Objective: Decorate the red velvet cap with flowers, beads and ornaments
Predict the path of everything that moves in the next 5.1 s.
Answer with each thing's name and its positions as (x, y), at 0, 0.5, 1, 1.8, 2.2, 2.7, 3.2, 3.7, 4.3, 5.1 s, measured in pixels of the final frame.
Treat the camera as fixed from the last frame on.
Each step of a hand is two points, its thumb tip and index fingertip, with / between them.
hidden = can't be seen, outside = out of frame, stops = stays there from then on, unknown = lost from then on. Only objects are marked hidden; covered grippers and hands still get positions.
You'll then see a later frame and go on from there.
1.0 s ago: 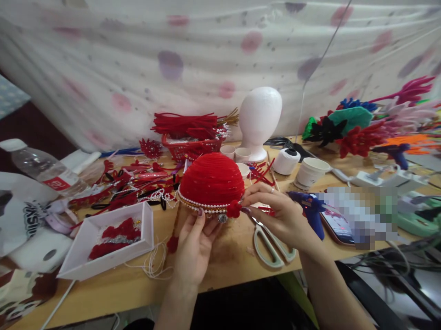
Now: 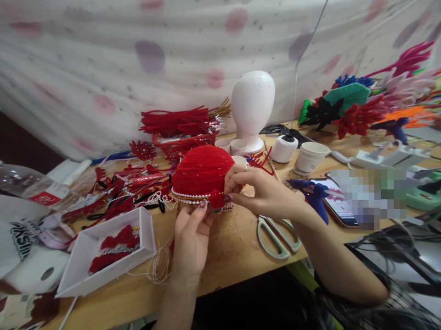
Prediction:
left hand: (207, 199)/(205, 193) (220, 199)/(210, 183) (221, 198)/(210, 183) (216, 199)/(207, 184) (219, 198)/(209, 185) (218, 199)/(207, 187) (219, 200)/(208, 188) (214, 202)/(208, 188) (224, 206)/(212, 187) (218, 203)/(214, 187)

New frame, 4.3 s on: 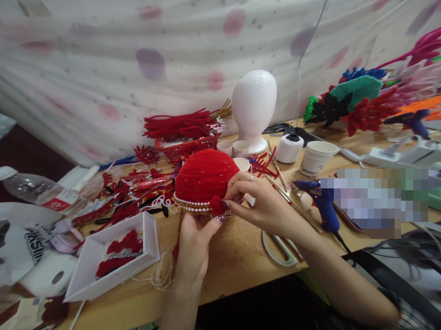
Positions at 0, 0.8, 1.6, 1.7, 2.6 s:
left hand: (224, 211)/(212, 192) (218, 208)/(214, 192) (220, 199)/(213, 192) (221, 198)/(214, 192) (220, 198)/(207, 183)
right hand: (229, 203)/(228, 207) (232, 200)/(231, 205) (229, 203)/(230, 208) (229, 203)/(230, 208) (243, 209)/(234, 187)

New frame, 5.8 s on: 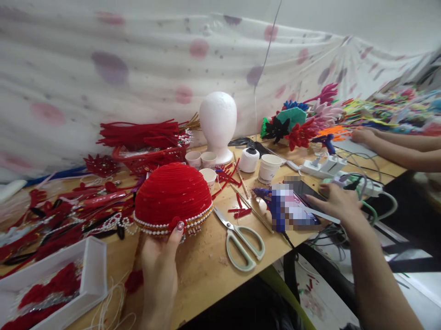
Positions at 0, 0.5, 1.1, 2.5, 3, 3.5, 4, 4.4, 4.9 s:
red velvet cap with pearl trim: (172, 198) (173, 197) (174, 197) (93, 70) (164, 187) (172, 213) (169, 215) stops
small red velvet flower: (176, 225) (178, 223) (181, 222) (154, 163) (174, 217) (174, 247) (169, 250) (173, 252) (173, 254)
left hand: (182, 218)/(165, 204) (179, 218)/(168, 205) (182, 219)/(177, 209) unknown
right hand: (311, 193)/(324, 189) (254, 256)/(250, 258) (198, 215)/(201, 221) (215, 148)/(205, 147) (210, 180)/(204, 162) (208, 209)/(192, 200) (202, 212)/(189, 203) (203, 214)/(192, 203) (205, 215)/(193, 204)

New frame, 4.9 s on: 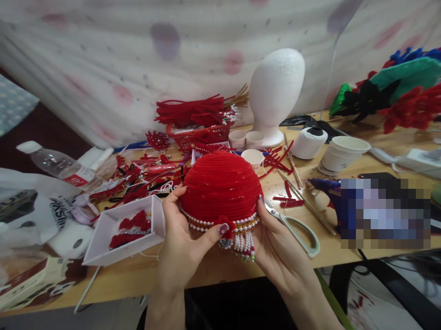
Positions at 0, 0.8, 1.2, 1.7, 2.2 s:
left hand: (224, 219)/(189, 187) (230, 224)/(189, 192) (222, 217)/(187, 191) (215, 217)/(185, 199) (220, 229)/(226, 218)

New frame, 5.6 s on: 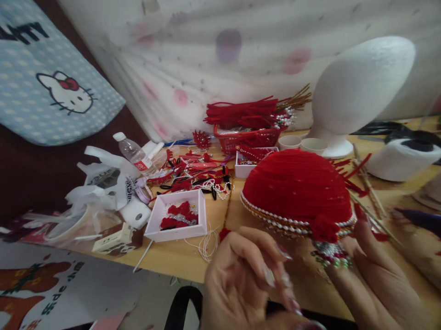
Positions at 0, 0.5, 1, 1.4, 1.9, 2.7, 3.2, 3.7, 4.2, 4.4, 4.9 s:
red velvet cap with pearl trim: (298, 194) (297, 197) (297, 199) (293, 200) (291, 201) (283, 198) (293, 189) (294, 191) (295, 193) (295, 194) (285, 196)
small red velvet flower: (324, 229) (322, 233) (321, 236) (313, 238) (308, 239) (296, 233) (311, 218) (323, 223) (327, 227) (330, 229) (305, 232)
small gold ornament: hidden hidden hidden hidden hidden hidden (272, 248) (271, 234) (275, 245) (276, 245) (271, 280)

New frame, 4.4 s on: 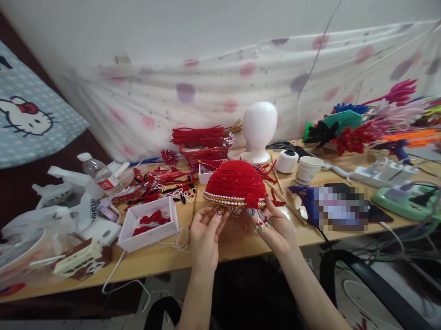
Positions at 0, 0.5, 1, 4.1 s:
red velvet cap with pearl trim: (235, 185) (230, 188) (230, 200) (230, 200)
small red velvet flower: (252, 201) (241, 206) (239, 225) (239, 225)
small gold ornament: (221, 211) (216, 225) (212, 238) (197, 239)
left hand: (222, 211)/(211, 210) (214, 226)/(212, 219) (208, 233)/(210, 237) (182, 186)/(187, 180)
right hand: (260, 196)/(254, 185) (250, 200)/(248, 193) (250, 219)/(250, 214) (202, 239)/(198, 238)

